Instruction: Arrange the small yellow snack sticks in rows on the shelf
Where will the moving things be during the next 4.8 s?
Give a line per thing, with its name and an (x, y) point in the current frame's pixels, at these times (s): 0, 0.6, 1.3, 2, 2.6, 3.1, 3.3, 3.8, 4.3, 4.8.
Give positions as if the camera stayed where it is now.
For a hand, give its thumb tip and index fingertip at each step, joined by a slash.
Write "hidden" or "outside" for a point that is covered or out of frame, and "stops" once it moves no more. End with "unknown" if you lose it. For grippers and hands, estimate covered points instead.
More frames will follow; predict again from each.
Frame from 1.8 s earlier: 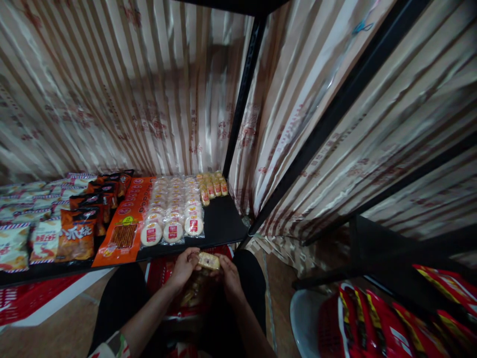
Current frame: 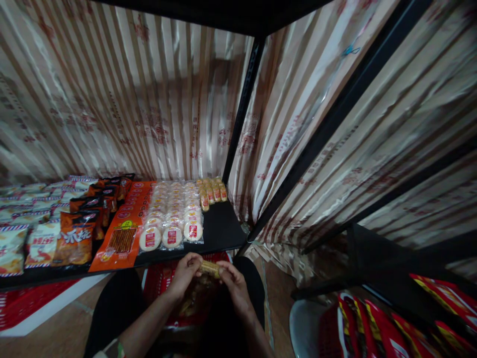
small yellow wrapped snack stick: (210, 268) (210, 271) (210, 270) (211, 270) (213, 274) (212, 275) (212, 275) (210, 266) (211, 254) (214, 250)
left hand: (203, 258)/(202, 261) (205, 264)/(203, 261) (206, 265)/(203, 263) (203, 264)/(201, 260) (205, 275)/(203, 268) (207, 282)/(205, 273) (209, 284)/(208, 276) (211, 276)/(209, 269) (212, 262)/(207, 260) (210, 256)/(211, 255)
right hand: (221, 269)/(217, 267) (220, 275)/(218, 274) (218, 274)/(218, 272) (218, 273)/(218, 266) (220, 275)/(219, 267) (220, 271)/(217, 265) (219, 271)/(215, 264) (217, 263)/(220, 254) (215, 259)/(216, 252) (217, 254)/(218, 246)

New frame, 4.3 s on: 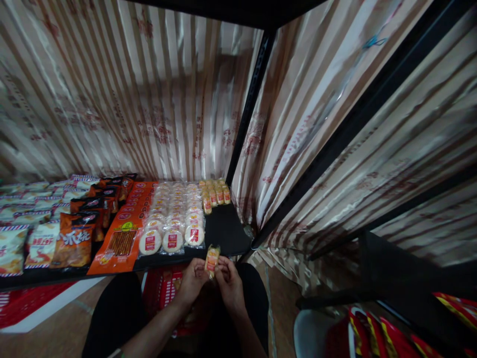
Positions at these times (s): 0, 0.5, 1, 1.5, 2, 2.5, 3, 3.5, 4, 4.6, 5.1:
small yellow wrapped snack stick: (212, 262) (215, 257) (218, 248) (220, 240) (220, 234) (220, 227) (221, 221) (219, 214) (217, 205) stops
left hand: (213, 271)/(208, 268) (211, 264)/(212, 262) (215, 254)/(216, 253) (218, 245)/(221, 245) (218, 240)/(222, 238) (218, 233)/(221, 231) (221, 228)/(223, 225) (221, 217)/(220, 216) (221, 214)/(217, 209) (219, 211)/(215, 207) (218, 211)/(216, 208)
right hand: (216, 267)/(217, 260) (219, 262)/(220, 253) (224, 251)/(223, 243) (223, 245)/(223, 236) (222, 241)/(223, 231) (221, 233)/(223, 225) (222, 225)/(224, 218) (221, 218)/(222, 210) (219, 212)/(222, 204) (218, 209)/(219, 203) (217, 210)/(216, 207)

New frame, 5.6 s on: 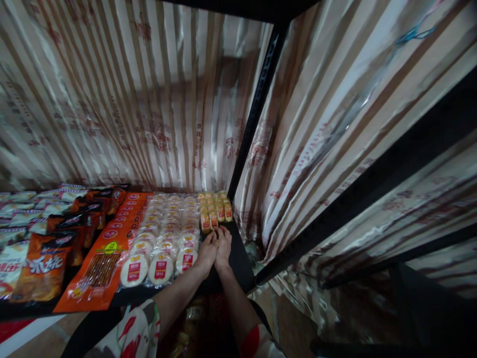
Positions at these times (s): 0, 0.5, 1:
right hand: (217, 237)/(213, 228) (218, 254)/(213, 242) (214, 276)/(207, 268)

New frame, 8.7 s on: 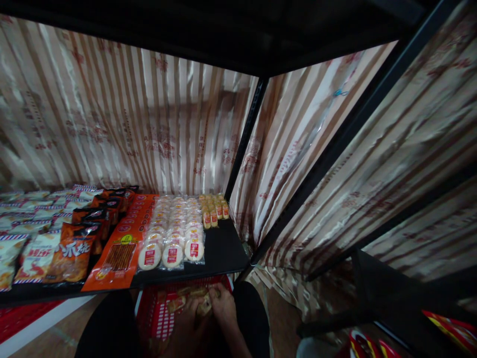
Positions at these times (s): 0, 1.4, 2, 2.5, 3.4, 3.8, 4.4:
small yellow wrapped snack stick: (205, 305) (209, 304) (207, 298) (208, 293) (207, 282) (211, 275) (215, 267)
left hand: (206, 315)/(209, 306) (207, 312)/(207, 300) (202, 306)/(205, 300) unknown
right hand: (214, 289)/(210, 290) (214, 278)/(213, 292) (213, 275)/(214, 292) (213, 274)/(212, 290) (210, 278)/(208, 281) (211, 278)/(209, 278) (218, 271)/(218, 266)

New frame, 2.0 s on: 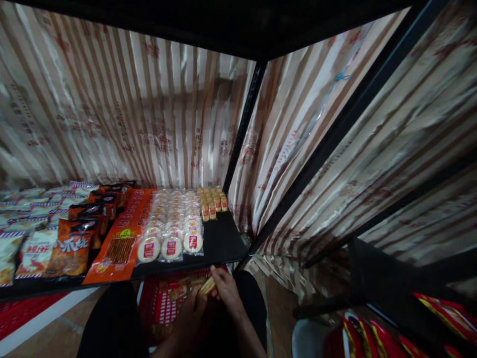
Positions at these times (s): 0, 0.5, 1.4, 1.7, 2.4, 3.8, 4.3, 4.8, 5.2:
small yellow wrapped snack stick: (206, 286) (207, 282) (206, 272) (210, 265) (214, 257) (224, 237) (225, 224) (224, 216) (223, 210)
right hand: (212, 265)/(213, 281) (212, 264)/(211, 279) (209, 268)/(207, 271) (210, 268)/(208, 268) (216, 261)/(216, 256) (223, 245)/(225, 234) unknown

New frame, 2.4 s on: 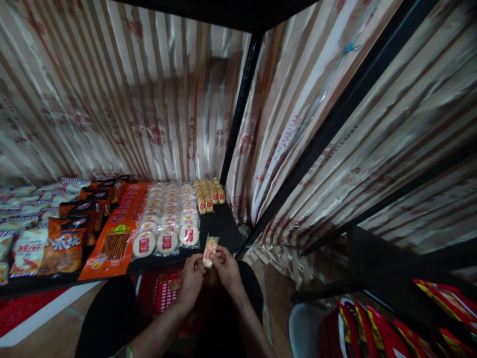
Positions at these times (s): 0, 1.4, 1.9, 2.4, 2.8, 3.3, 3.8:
small yellow wrapped snack stick: (210, 251) (220, 229) (222, 217) (221, 208) (220, 202) stops
right hand: (212, 254)/(212, 249) (220, 237)/(221, 226) unknown

